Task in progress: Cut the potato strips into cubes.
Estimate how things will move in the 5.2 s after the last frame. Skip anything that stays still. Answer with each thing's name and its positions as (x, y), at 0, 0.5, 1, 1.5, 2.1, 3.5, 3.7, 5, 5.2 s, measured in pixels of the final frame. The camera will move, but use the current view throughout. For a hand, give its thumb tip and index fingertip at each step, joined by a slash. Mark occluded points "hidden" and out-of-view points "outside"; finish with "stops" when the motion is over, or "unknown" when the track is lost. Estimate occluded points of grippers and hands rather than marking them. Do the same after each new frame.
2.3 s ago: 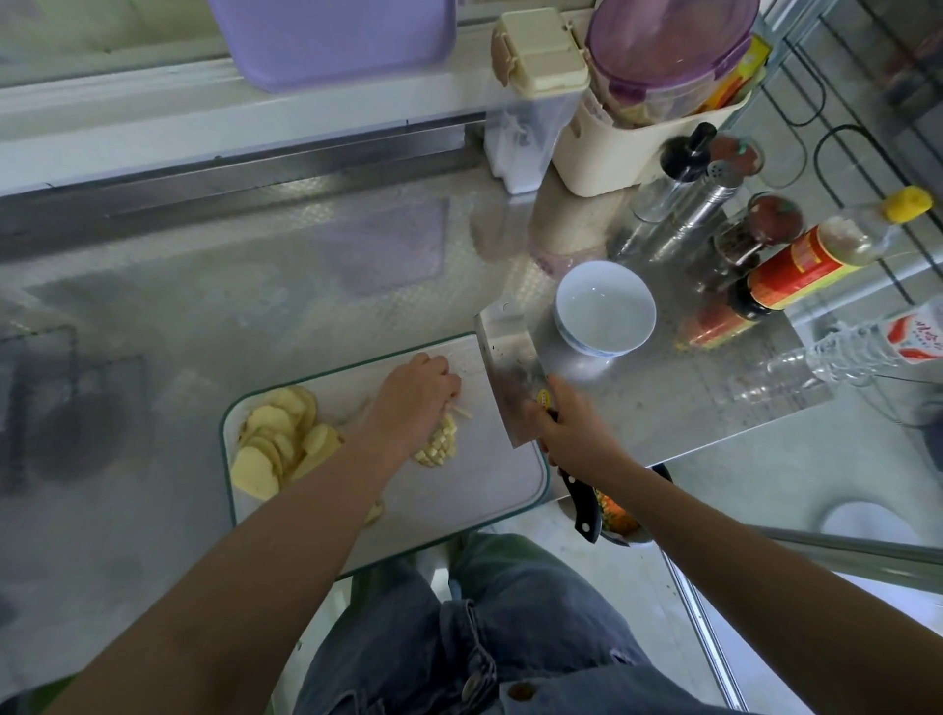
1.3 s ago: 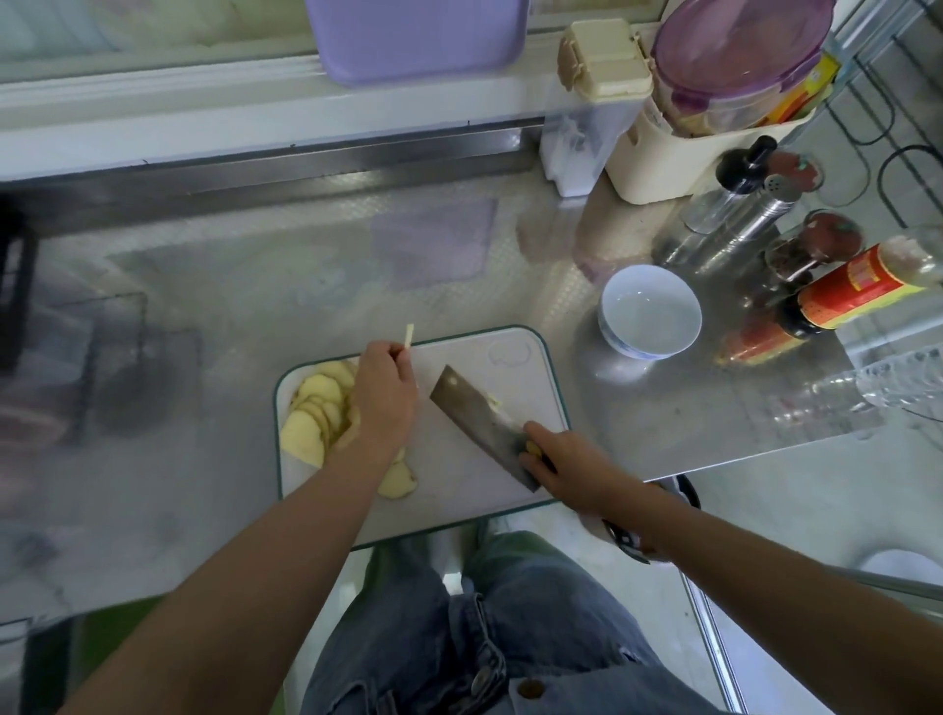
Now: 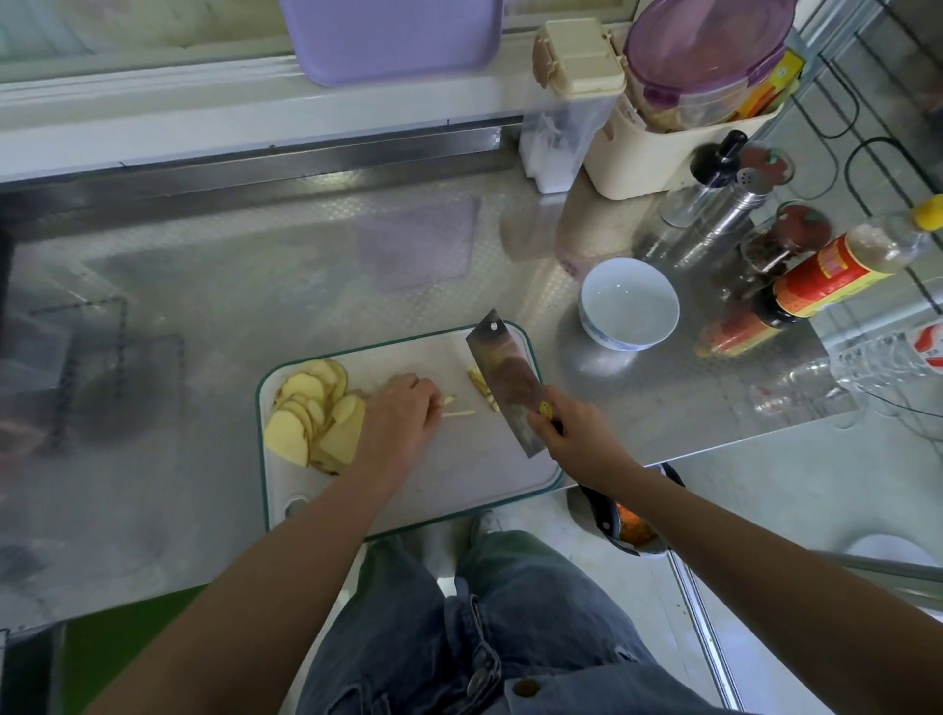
cleaver with black handle: (519, 400) (519, 399) (492, 406) (503, 404) (462, 420) (457, 412) (451, 408) (402, 446) (388, 439)
bunch of potato strips: hidden hidden hidden hidden (457, 404) (456, 395) (450, 391) (403, 417) (408, 416)
left hand: (436, 399)/(434, 397) (458, 404)/(455, 392) (446, 416)/(442, 409) (448, 350)/(462, 383) (424, 382)/(447, 399) (420, 361)/(424, 377) (409, 361)/(413, 376) (344, 395)/(353, 425) (321, 391)/(343, 419)
right hand: (532, 414)/(539, 415) (534, 417)/(544, 419) (511, 424)/(516, 420) (515, 419)/(518, 403) (481, 422)/(476, 385) (482, 371)/(478, 369) (485, 378)/(479, 374) (412, 416)/(401, 400) (413, 385)/(405, 380)

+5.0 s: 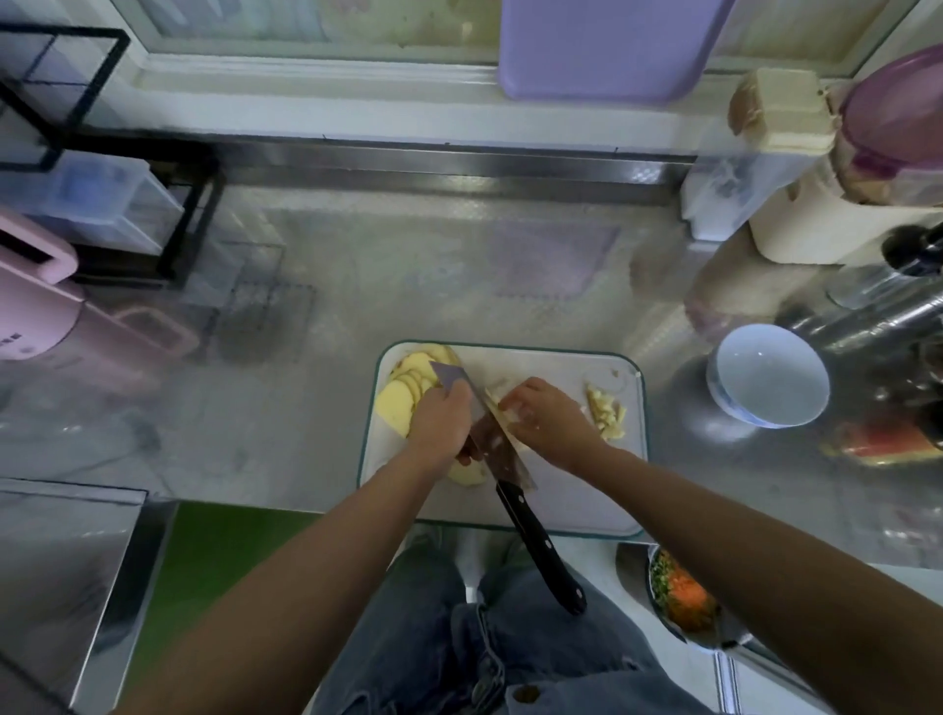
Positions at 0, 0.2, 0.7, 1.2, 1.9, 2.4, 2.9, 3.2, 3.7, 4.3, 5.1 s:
cleaver with black handle: (497, 448) (486, 438) (550, 376) (597, 382) (592, 409) (577, 425) (584, 417) (575, 415) (570, 425) (573, 417) (571, 414)
bunch of potato strips: (501, 420) (508, 421) (518, 433) (531, 436) (539, 416) (540, 428) (542, 428) (550, 432) stops
left hand: (456, 384)/(459, 414) (438, 374)/(451, 406) (517, 348)/(520, 366) (510, 437)/(516, 397) (531, 409)/(526, 386) (536, 444)/(527, 403) (530, 442)/(527, 415) (536, 442)/(541, 415) (536, 439)/(544, 428) (533, 436)/(539, 422) (535, 436)/(533, 423)
right hand: (511, 422)/(504, 404) (522, 394)/(514, 387) (567, 414)/(562, 390) (610, 419)/(603, 414) (605, 449)/(601, 442) (586, 469)/(587, 444) (593, 444)/(600, 456) (587, 445)/(594, 450) (583, 462)/(585, 450) (584, 453)/(591, 453) (577, 448)/(589, 455)

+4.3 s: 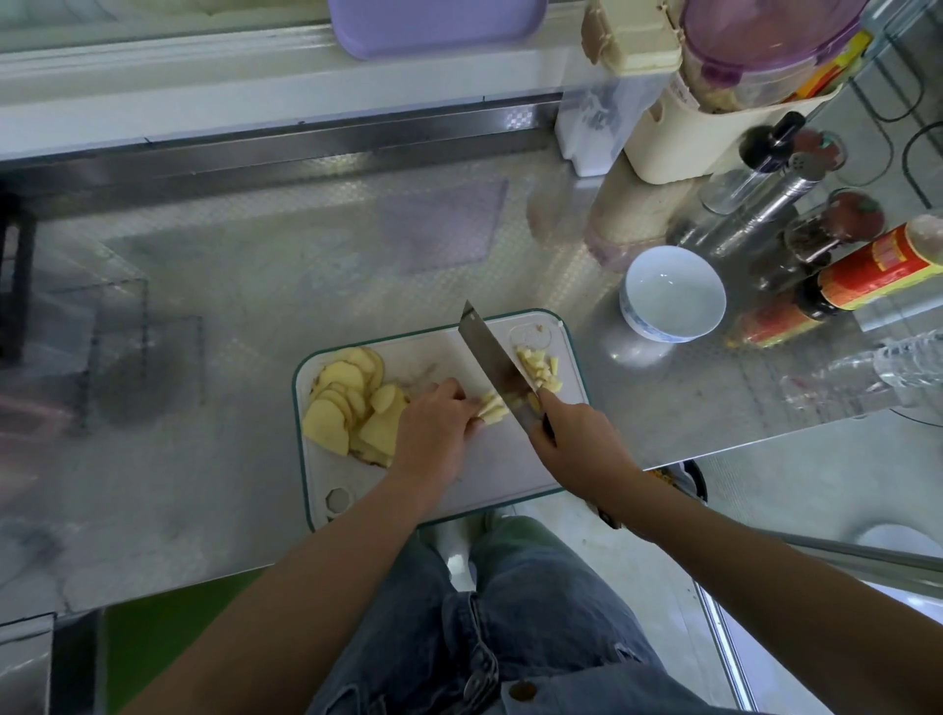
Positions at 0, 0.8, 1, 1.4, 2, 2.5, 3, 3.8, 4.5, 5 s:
cleaver with black handle: (511, 383) (508, 382) (501, 393) (495, 387) (513, 382) (499, 394) (504, 381) (496, 395) (486, 401) (484, 402)
bunch of potato strips: (491, 408) (489, 410) (486, 414) (485, 420) (495, 416) (482, 412) (483, 414) (475, 420) stops
left hand: (478, 413)/(480, 397) (479, 413)/(475, 400) (476, 409)/(476, 402) (475, 406)/(473, 405) (487, 422)/(476, 411) (478, 418)/(471, 404) (472, 423)/(469, 403) (472, 411)/(474, 408) (471, 414)/(471, 411) (468, 428)/(456, 425)
right hand: (530, 416)/(537, 413) (522, 413)/(535, 416) (515, 420)/(524, 419) (514, 429)/(519, 418) (525, 416)/(537, 421) (517, 435)/(521, 430) (517, 421)/(524, 421) (512, 434)/(518, 429) (506, 444)/(509, 436) (498, 435)/(505, 434)

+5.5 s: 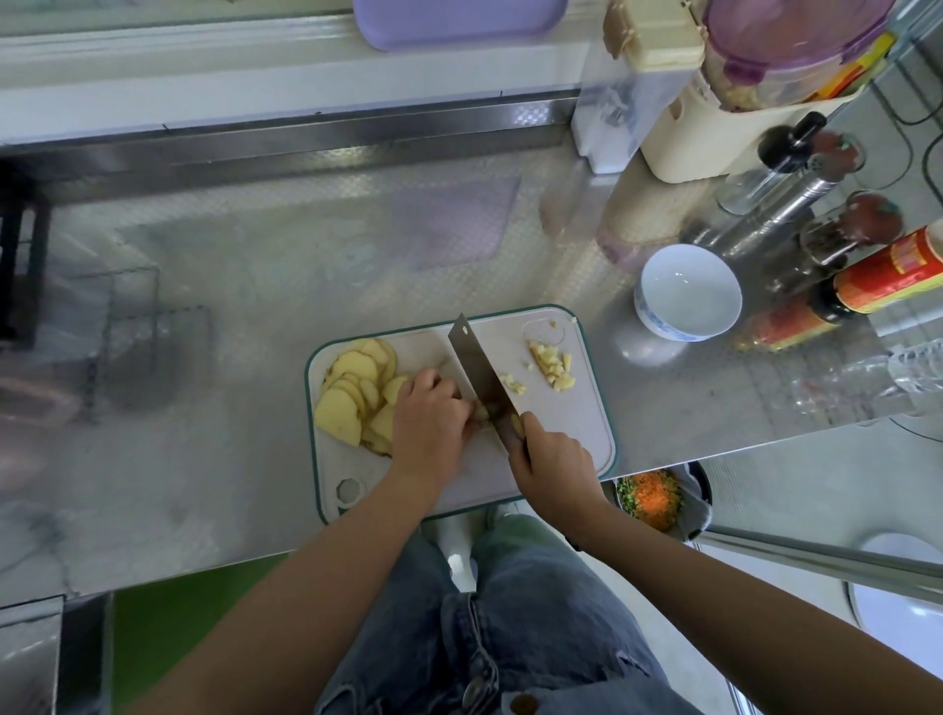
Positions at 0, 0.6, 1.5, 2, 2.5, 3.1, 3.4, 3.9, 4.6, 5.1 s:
cleaver with black handle: (494, 395) (484, 402) (478, 404) (487, 399) (530, 380) (528, 388) (597, 354) (613, 352) (595, 362) (615, 349)
pile of diced potato: (553, 366) (553, 366) (553, 366) (553, 366) (555, 364) (555, 356) (547, 365) (555, 367) (555, 367) (567, 384)
left hand: (478, 414)/(468, 410) (461, 414)/(456, 411) (457, 414)/(453, 413) (436, 414)/(438, 401) (441, 424)/(439, 408) (448, 411)/(443, 402) (466, 384)/(468, 376) (536, 335)/(546, 319) (519, 353)/(524, 342) (569, 366)/(573, 357)
right hand: (512, 436)/(519, 435) (508, 444)/(510, 440) (500, 447)/(503, 443) (504, 439)/(514, 438) (550, 413)/(563, 418) (552, 419)/(565, 427) (605, 384)/(601, 388) (621, 389)/(632, 400) (613, 399)/(620, 406) (627, 387)/(633, 396)

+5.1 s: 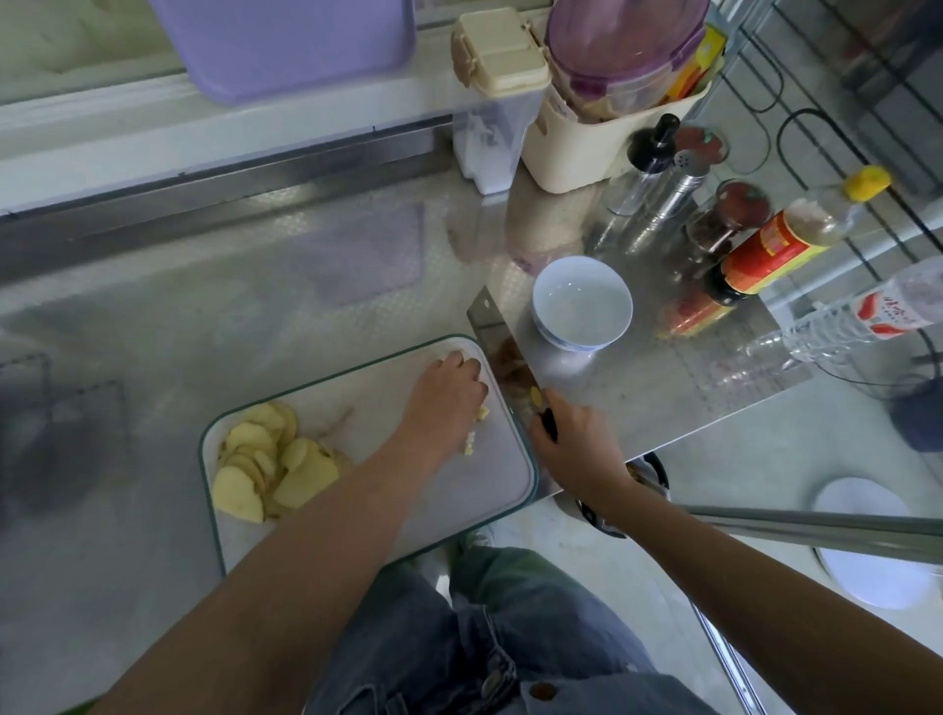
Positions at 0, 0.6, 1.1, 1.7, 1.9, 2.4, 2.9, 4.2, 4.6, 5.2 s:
cleaver with black handle: (513, 374) (508, 373) (496, 388) (505, 375) (472, 385) (417, 425) (414, 432) (438, 411) (408, 414) (379, 415)
pile of diced potato: (477, 414) (470, 414) (464, 414) (463, 414) (463, 414) (446, 403) (443, 398) hidden (448, 396) (448, 396)
large potato slice: (306, 479) (306, 479) (306, 479) (306, 479) (306, 479) (306, 479) (306, 479) (306, 479) (306, 479) (330, 481)
left hand: (475, 397)/(482, 385) (474, 387)/(473, 383) (449, 397)/(453, 389) (440, 397)/(434, 399) (449, 365)/(452, 399) (393, 402)/(411, 421) (377, 404)/(382, 422) (381, 411)/(375, 408) (253, 487)/(237, 460) (311, 477)/(343, 437)
right hand: (529, 412)/(537, 419) (522, 409)/(531, 416) (513, 418)/(521, 424) (517, 402)/(516, 410) (495, 431)/(494, 411) (441, 440)/(407, 405) (441, 403)/(431, 369) (461, 434)/(463, 449) (441, 434)/(440, 441) (407, 443)/(405, 450)

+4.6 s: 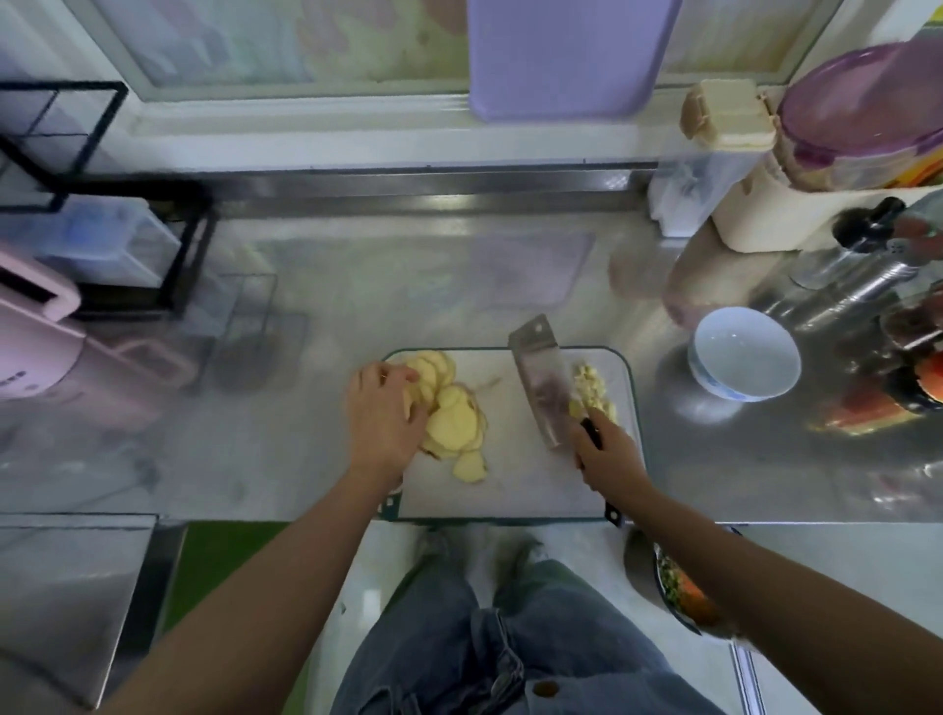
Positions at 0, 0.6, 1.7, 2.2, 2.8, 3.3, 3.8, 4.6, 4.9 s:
cleaver with black handle: (550, 397) (530, 386) (534, 399) (536, 401) (553, 402) (561, 418) stops
large potato slice: (452, 423) (465, 430) (463, 427) (460, 428) (494, 393) (521, 411) (527, 421) (537, 420) (535, 423)
left hand: (415, 407)/(410, 382) (455, 419)/(488, 398) (468, 447)/(481, 412) (460, 439)/(473, 411) (484, 365)/(482, 361) (505, 407)/(498, 404) (529, 443)/(512, 384) (543, 443)/(520, 397) (529, 442)/(517, 402)
right hand: (574, 423)/(570, 430) (546, 417)/(543, 423) (550, 430)/(547, 435) (553, 429)/(548, 434) (572, 435)/(568, 441) (578, 453)/(581, 457) stops

